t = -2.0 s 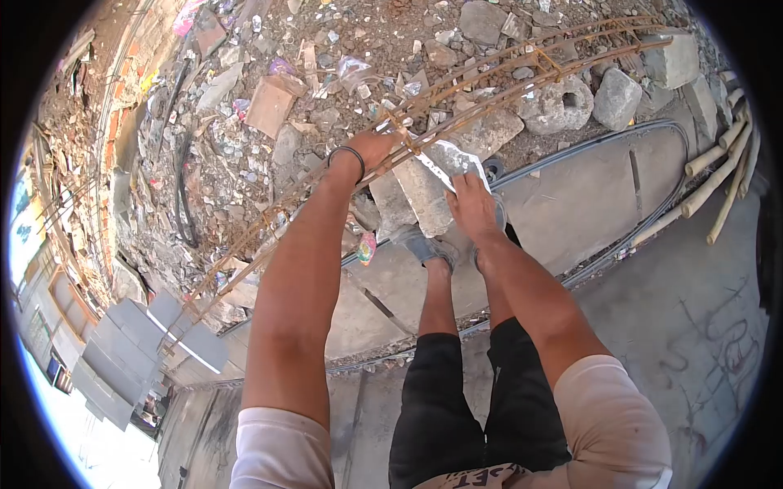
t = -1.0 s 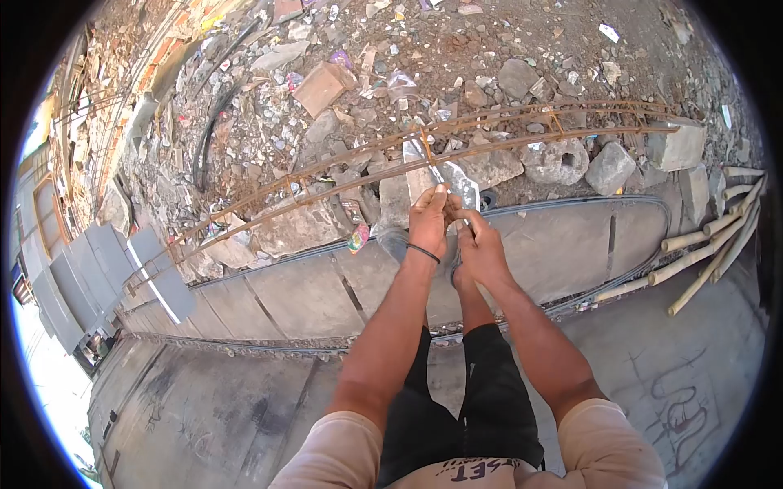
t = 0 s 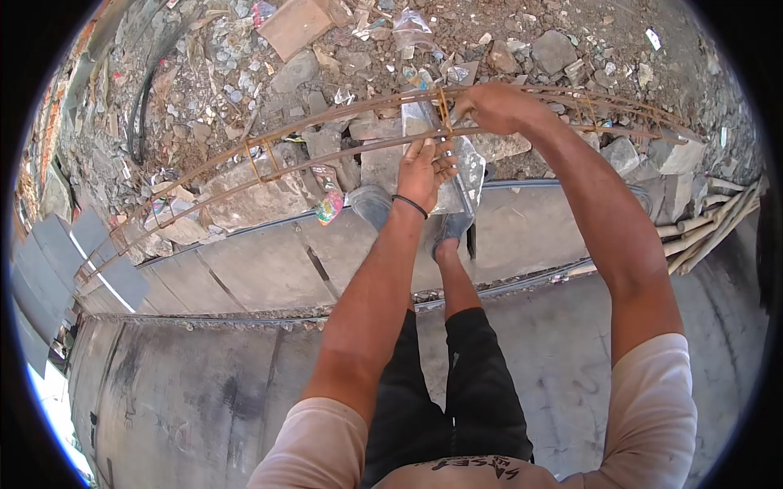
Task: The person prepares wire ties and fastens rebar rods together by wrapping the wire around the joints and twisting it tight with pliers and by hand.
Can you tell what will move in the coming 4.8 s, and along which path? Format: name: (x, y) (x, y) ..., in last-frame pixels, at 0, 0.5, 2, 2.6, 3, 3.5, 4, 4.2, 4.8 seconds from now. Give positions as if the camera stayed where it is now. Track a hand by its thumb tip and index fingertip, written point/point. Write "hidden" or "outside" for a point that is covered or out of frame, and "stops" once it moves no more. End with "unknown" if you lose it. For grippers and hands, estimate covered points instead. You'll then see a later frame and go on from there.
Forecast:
thin wire ties: hidden (458, 118) (460, 148) (409, 281) (406, 279) (402, 276) hidden hidden hidden
left hand: (430, 141)/(436, 136) (431, 139)/(437, 137) (450, 139)/(457, 148) (451, 131)/(443, 142) (467, 157)/(463, 149) (320, 296)/(320, 295) (389, 386)/(397, 391) (362, 384)/(368, 389) (277, 370)/(285, 377)
right hand: (481, 115)/(460, 114) (480, 106)/(463, 111) (471, 152)/(465, 143) (415, 187)/(420, 164) (425, 211)/(420, 194) (401, 256)/(396, 252) unknown

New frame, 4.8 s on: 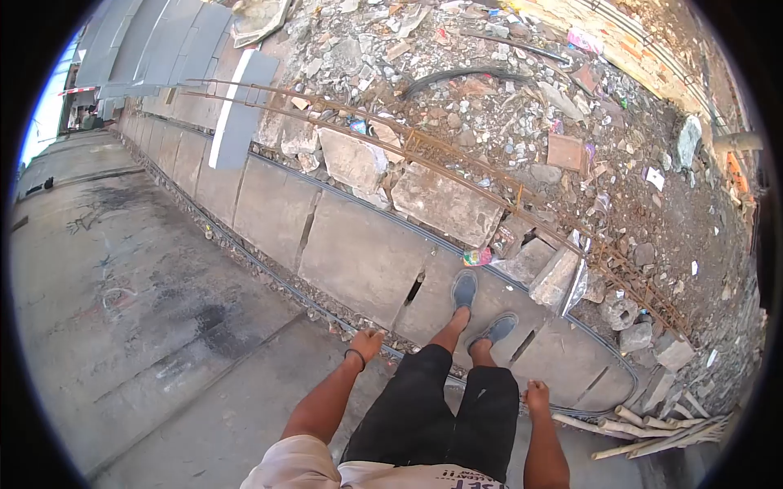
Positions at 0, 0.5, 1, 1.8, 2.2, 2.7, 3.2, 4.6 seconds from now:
metal tying pliers: hidden hidden (383, 83) (350, 46) (311, 96) (494, 286) (593, 398) (611, 287)
left hand: (382, 330)/(377, 341) (346, 382)/(345, 391) (295, 313)/(297, 319) (306, 303)/(309, 311) (258, 139)/(260, 136) (480, 257)/(486, 245) (604, 374)/(601, 373) (600, 273)/(598, 275)
right hand: (530, 379)/(527, 386) (478, 336)/(478, 345) (383, 82)/(390, 83) (353, 53)/(358, 52) (304, 101)/(311, 102) (492, 314)/(493, 313) (591, 402)/(589, 398) (608, 304)/(609, 302)

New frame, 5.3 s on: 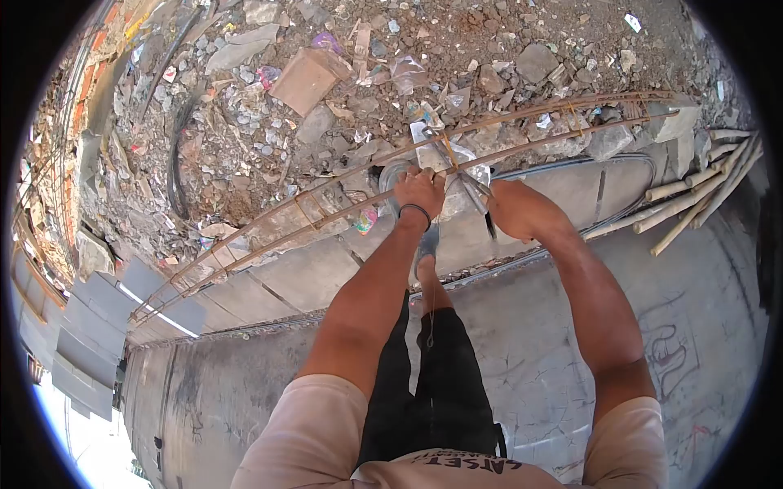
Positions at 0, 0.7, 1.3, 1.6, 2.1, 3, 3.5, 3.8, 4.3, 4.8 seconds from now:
metal tying pliers: (478, 188) (485, 202) (500, 219) (495, 213) (512, 199) (499, 210) (490, 215) (496, 205) (517, 223) (595, 226)
thin wire ties: hidden hidden hidden (508, 300) (523, 288) (545, 267) (548, 281) (549, 289) (552, 303) hidden
left hand: (443, 175)/(431, 179) (468, 190)/(476, 195) (490, 173)/(489, 178) (483, 178)/(484, 189) (487, 170)/(491, 177) (480, 169)/(490, 178) (475, 175)/(481, 189) (485, 176)/(487, 182) (486, 193)/(513, 190) (593, 218)/(595, 226)
right hand: (489, 192)/(500, 191) (489, 219)/(496, 213) (497, 233)/(511, 216) (482, 238)/(492, 243) (520, 221)/(526, 197) (501, 230)/(511, 231) (484, 243)/(492, 243) (491, 241)/(502, 231) (533, 239)/(528, 249) (624, 258)/(606, 246)

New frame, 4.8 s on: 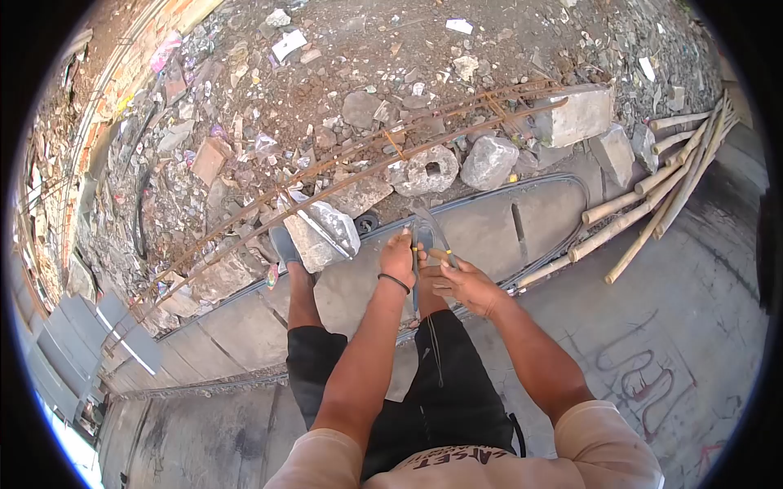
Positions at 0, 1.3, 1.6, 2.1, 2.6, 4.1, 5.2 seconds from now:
metal tying pliers: (438, 244) (382, 86) (382, 86) (382, 86) (382, 86) (382, 86) (378, 78)
left hand: (406, 230)/(412, 238) (265, 212)/(270, 208) (249, 192)/(251, 191) (274, 183)/(276, 184) (268, 179)/(265, 181) (271, 188)/(273, 185) (259, 176)/(261, 181)
right hand: (443, 261)/(429, 256) (285, 228)/(291, 229) (304, 196)/(311, 195) (287, 191)/(294, 190) (286, 187)/(292, 185) (264, 175)/(270, 171) (386, 97)/(395, 90)

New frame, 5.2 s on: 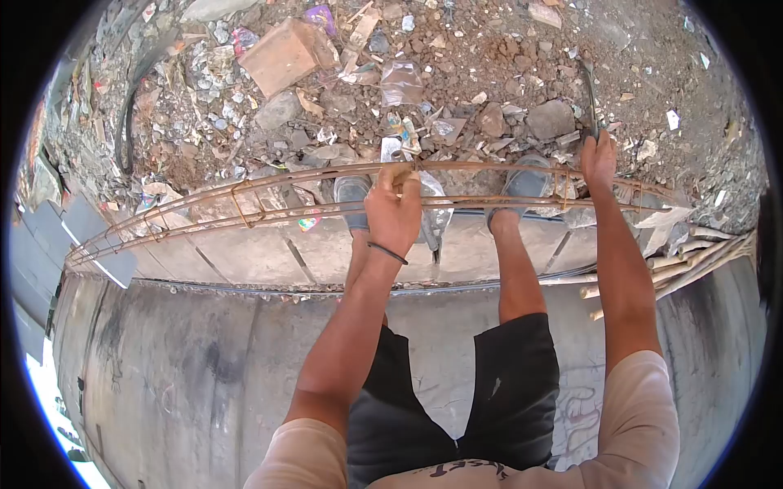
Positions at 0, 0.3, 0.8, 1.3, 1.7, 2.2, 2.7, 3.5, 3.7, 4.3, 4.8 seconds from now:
metal tying pliers: (589, 104) (595, 103) (440, 112) (429, 121) (430, 133) (466, 132) (458, 122) (456, 126) (460, 143) (462, 137) (468, 142)
left hand: (426, 172)/(412, 167) (422, 154)/(443, 153) (425, 161)/(437, 156) (424, 164)/(434, 159) (418, 158)/(436, 152) (418, 132)/(430, 132) (420, 122)/(425, 127) (415, 128)/(427, 126) (414, 136)/(430, 125) (412, 135)/(425, 131) (411, 131)/(427, 135)
right hand: (588, 136)/(596, 133) (605, 133)/(607, 145) (472, 83)/(465, 80) (454, 91)/(449, 87) (449, 128)/(458, 106) (484, 117)/(477, 105) (464, 103)/(419, 87) (472, 102)/(452, 92) (485, 150)/(495, 135) (486, 121)/(490, 108) (496, 129)/(496, 109)

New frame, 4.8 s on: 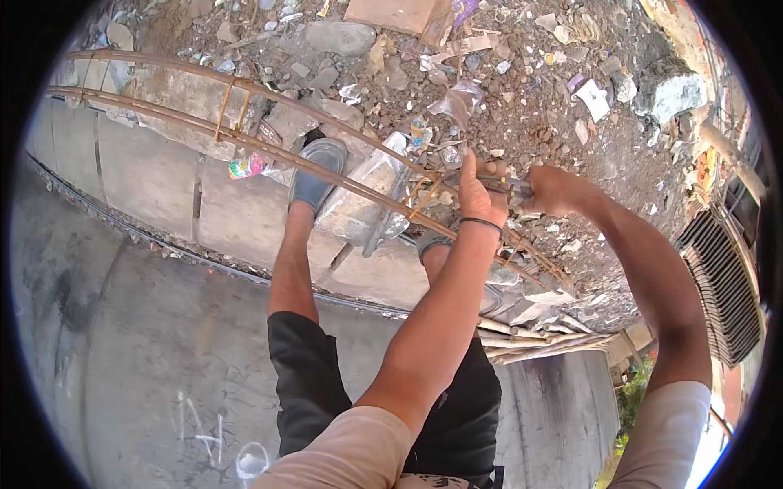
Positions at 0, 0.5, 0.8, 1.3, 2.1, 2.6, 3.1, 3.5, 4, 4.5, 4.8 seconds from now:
metal tying pliers: (502, 186) (506, 199) (499, 204) (393, 305) (412, 341) (472, 381) (459, 359) (516, 337) (532, 318) (530, 319) (524, 322)
left hand: (465, 149)/(479, 161) (466, 159)/(485, 165) (466, 162)/(482, 170) (377, 234)/(382, 253) (416, 304)/(414, 320) (471, 370)/(462, 367) (468, 289)/(456, 278) (517, 274)/(509, 262) (529, 285)/(522, 272) (547, 292)/(538, 286) (549, 301)/(541, 289)
right hand: (529, 190)/(535, 177) (513, 218)/(532, 217) (501, 233)/(512, 202) (384, 319)/(399, 323) (410, 362)/(411, 359) (462, 392)/(461, 389) (450, 369)/(449, 363) (512, 343)/(520, 336) (524, 328)/(530, 323) (527, 325)/(518, 323) (527, 326)/(519, 319)

